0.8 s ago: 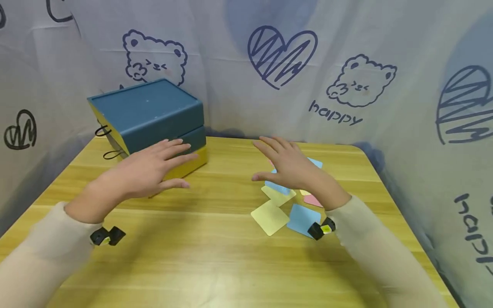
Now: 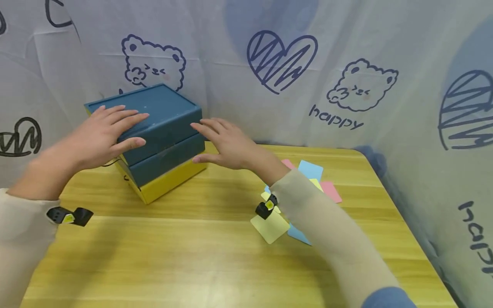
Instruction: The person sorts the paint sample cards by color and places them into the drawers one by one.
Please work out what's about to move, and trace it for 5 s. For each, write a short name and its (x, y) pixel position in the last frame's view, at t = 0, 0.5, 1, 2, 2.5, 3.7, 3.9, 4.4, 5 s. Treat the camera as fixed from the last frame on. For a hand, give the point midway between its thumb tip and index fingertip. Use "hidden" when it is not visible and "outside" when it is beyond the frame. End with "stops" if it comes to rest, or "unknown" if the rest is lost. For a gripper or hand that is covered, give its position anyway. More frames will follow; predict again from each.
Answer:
teal and yellow drawer cabinet: (152, 139) (153, 137) (153, 136) (157, 142) (164, 149) (189, 154) (196, 155) (213, 152) (220, 150)
yellow drawer with loop handle: (110, 142) (117, 148) (119, 150) (137, 154) (149, 165) (184, 168) (192, 169) (211, 165) (218, 161)
left hand: (150, 132) (134, 126) (135, 129) (156, 142) (163, 148) (161, 145) (168, 145) (187, 141) (199, 132)
right hand: (195, 143) (170, 133) (160, 134) (164, 140) (175, 150) (219, 149) (226, 149) unknown

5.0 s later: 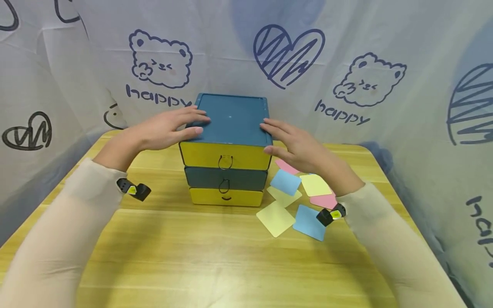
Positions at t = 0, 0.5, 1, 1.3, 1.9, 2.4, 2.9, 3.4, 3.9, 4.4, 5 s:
teal and yellow drawer cabinet: (228, 145) (227, 145) (227, 144) (227, 144) (227, 144) (230, 140) (230, 135) stops
yellow drawer with loop handle: (226, 157) (225, 155) (225, 155) (225, 155) (227, 152) (229, 149) (228, 155) (227, 162) (226, 167) stops
right hand: (260, 139) (265, 143) (251, 163) (238, 167) (226, 157) (228, 153) (225, 166) (222, 183) (222, 193) (246, 197) (285, 193)

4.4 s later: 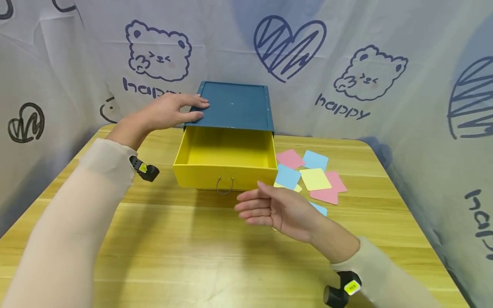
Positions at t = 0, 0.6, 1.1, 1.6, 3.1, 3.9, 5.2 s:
blue paint sample card: (317, 210) (317, 210) (317, 210) (307, 218) (314, 194) (298, 158) (218, 158)
right hand: (247, 190) (286, 187) (297, 196) (299, 212) (306, 192) (291, 162) (212, 146)

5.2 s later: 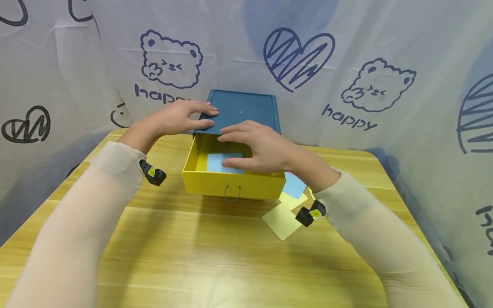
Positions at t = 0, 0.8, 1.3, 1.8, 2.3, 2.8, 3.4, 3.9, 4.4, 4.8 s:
right hand: (222, 152) (266, 147) (285, 160) (289, 172) (288, 180) (286, 182) (289, 182) (290, 183) (291, 185) (290, 182)

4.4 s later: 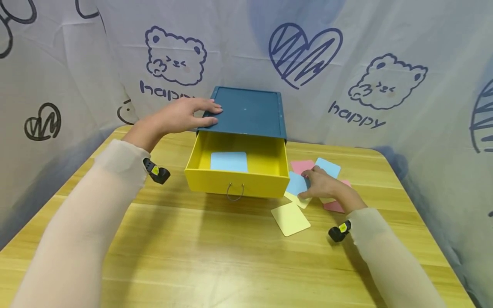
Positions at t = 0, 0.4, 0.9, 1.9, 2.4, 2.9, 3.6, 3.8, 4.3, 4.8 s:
blue paint sample card: (297, 184) (297, 181) (297, 180) (310, 161) (306, 149) (275, 142) (258, 155) (257, 168) stops
right hand: (295, 184) (294, 180) (294, 179) (307, 161) (302, 151) (274, 148) (260, 155) (262, 154) (287, 152) (310, 149)

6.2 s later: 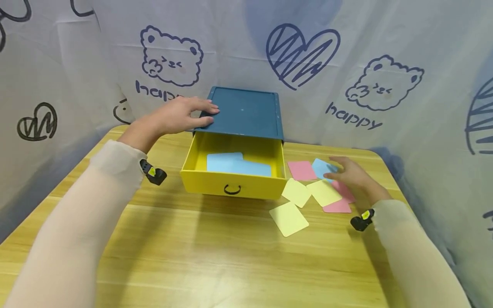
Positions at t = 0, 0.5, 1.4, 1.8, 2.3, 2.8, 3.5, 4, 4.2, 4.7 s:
blue paint sample card: (324, 169) (329, 176) (326, 172) (328, 175) (330, 175) (333, 169) (353, 174) hidden hidden (294, 156)
right hand: (319, 165) (317, 171) (316, 171) (319, 174) (322, 175) (324, 168) (327, 161) (320, 157) (313, 157) (283, 155)

